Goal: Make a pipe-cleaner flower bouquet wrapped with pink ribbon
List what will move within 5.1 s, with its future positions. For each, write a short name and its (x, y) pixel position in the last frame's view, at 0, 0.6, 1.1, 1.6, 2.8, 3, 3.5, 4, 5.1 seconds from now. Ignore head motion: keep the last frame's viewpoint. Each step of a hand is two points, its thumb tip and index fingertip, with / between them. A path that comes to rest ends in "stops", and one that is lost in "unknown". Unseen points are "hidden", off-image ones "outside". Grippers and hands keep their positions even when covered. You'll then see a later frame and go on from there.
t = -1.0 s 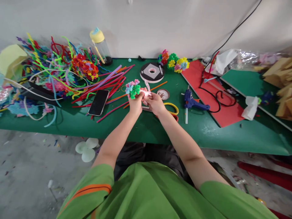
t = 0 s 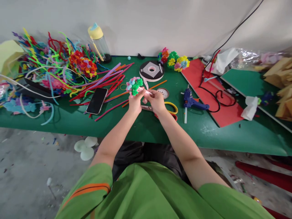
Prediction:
pink ribbon: (146, 86) (147, 86) (146, 86) (147, 86) (147, 86) (147, 86) (146, 86) (147, 87) (152, 87)

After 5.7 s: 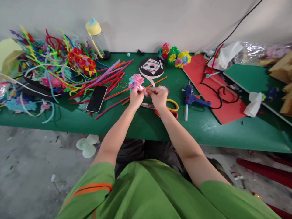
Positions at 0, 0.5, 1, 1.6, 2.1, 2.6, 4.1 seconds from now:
pipe-cleaner flower bouquet: (136, 84) (134, 83) (141, 85) (147, 85) (147, 86) (148, 89) (150, 99)
pink ribbon: (151, 83) (147, 83) (150, 86) (158, 80) (158, 81) hidden (149, 84)
left hand: (147, 87)/(145, 91) (143, 86)/(142, 88) (143, 90)/(144, 92) (152, 94)/(151, 98) (153, 95)/(151, 97) (148, 95)/(148, 96) (154, 97)/(153, 97)
right hand: (148, 90)/(146, 89) (146, 93)/(143, 87) (149, 91)/(148, 86) (148, 90)/(154, 82) (150, 88)/(155, 81) (150, 87)/(148, 87) (149, 100)/(151, 82)

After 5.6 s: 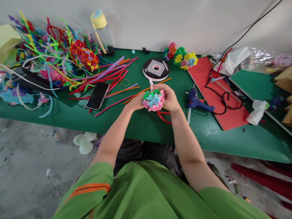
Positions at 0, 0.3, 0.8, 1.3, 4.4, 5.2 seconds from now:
pipe-cleaner flower bouquet: (153, 100) (154, 98) (152, 87) (150, 84) (151, 91) (146, 86)
pink ribbon: (151, 85) (151, 84) (162, 82) hidden (161, 80) (162, 82)
left hand: (153, 102)/(153, 102) (154, 100)/(154, 100) (148, 91)/(149, 93) (150, 91)/(147, 96) (153, 93)/(150, 92) (150, 90)/(149, 89)
right hand: (152, 101)/(152, 87) (152, 96)/(156, 83) (163, 89)/(164, 79) (147, 95)/(148, 91) (166, 88)/(159, 81) (174, 88)/(171, 75)

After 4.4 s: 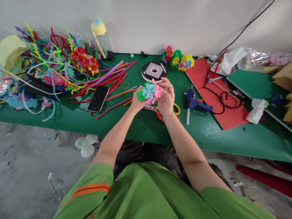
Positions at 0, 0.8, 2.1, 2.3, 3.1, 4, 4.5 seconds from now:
pipe-cleaner flower bouquet: (150, 93) (144, 88) (137, 82) (138, 82) hidden (129, 79) (131, 80)
pink ribbon: (158, 82) (160, 84) (148, 88) (149, 88) hidden (142, 86) (144, 86)
red and yellow scissors: (159, 111) (159, 111) (159, 111) (159, 111) (166, 112) (162, 113) (162, 114)
left hand: (152, 95)/(149, 94) (149, 92)/(148, 91) (143, 88)/(142, 91) (144, 89)/(143, 92) unknown
right hand: (164, 89)/(157, 83) (171, 90)/(168, 77) (178, 93)/(176, 89) (179, 99)/(179, 97) (163, 118)/(170, 118) (159, 116)/(166, 121) (157, 115)/(163, 121)

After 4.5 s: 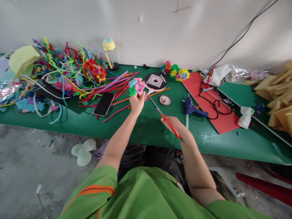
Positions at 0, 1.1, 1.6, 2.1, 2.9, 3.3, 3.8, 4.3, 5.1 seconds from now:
pipe-cleaner flower bouquet: (137, 88) (143, 89) (146, 92) (148, 93) (147, 95) (146, 95) (147, 93) (147, 92) (149, 91)
pink ribbon: (148, 93) (155, 93) (157, 93) (159, 94) (158, 94) (158, 94) (158, 93) (158, 93) (160, 96)
red and yellow scissors: (165, 117) (159, 111) (166, 113) stops
left hand: (144, 91)/(142, 98) (149, 95)/(148, 97) (153, 98)/(151, 101) (155, 98)/(152, 100) (155, 98)/(152, 100) (155, 98)/(152, 98) (156, 101)/(155, 99) (157, 100)/(155, 99) (159, 100)/(156, 99)
right hand: (160, 119)/(166, 125) (158, 114)/(163, 114) (153, 103)/(153, 104) (154, 104)/(152, 107) (155, 102)/(154, 102) (154, 103)/(152, 103) (156, 100)/(155, 101) (157, 100)/(155, 100) (194, 113)/(192, 106)

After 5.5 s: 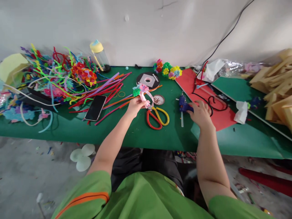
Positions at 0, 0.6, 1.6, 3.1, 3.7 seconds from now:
blue hot glue gun: (186, 106) (174, 95) (163, 104) (161, 105) (160, 104)
right hand: (187, 110)/(188, 104) (172, 100)/(168, 101) (160, 110)/(163, 112) (159, 111)/(162, 111) (159, 111)/(162, 110)

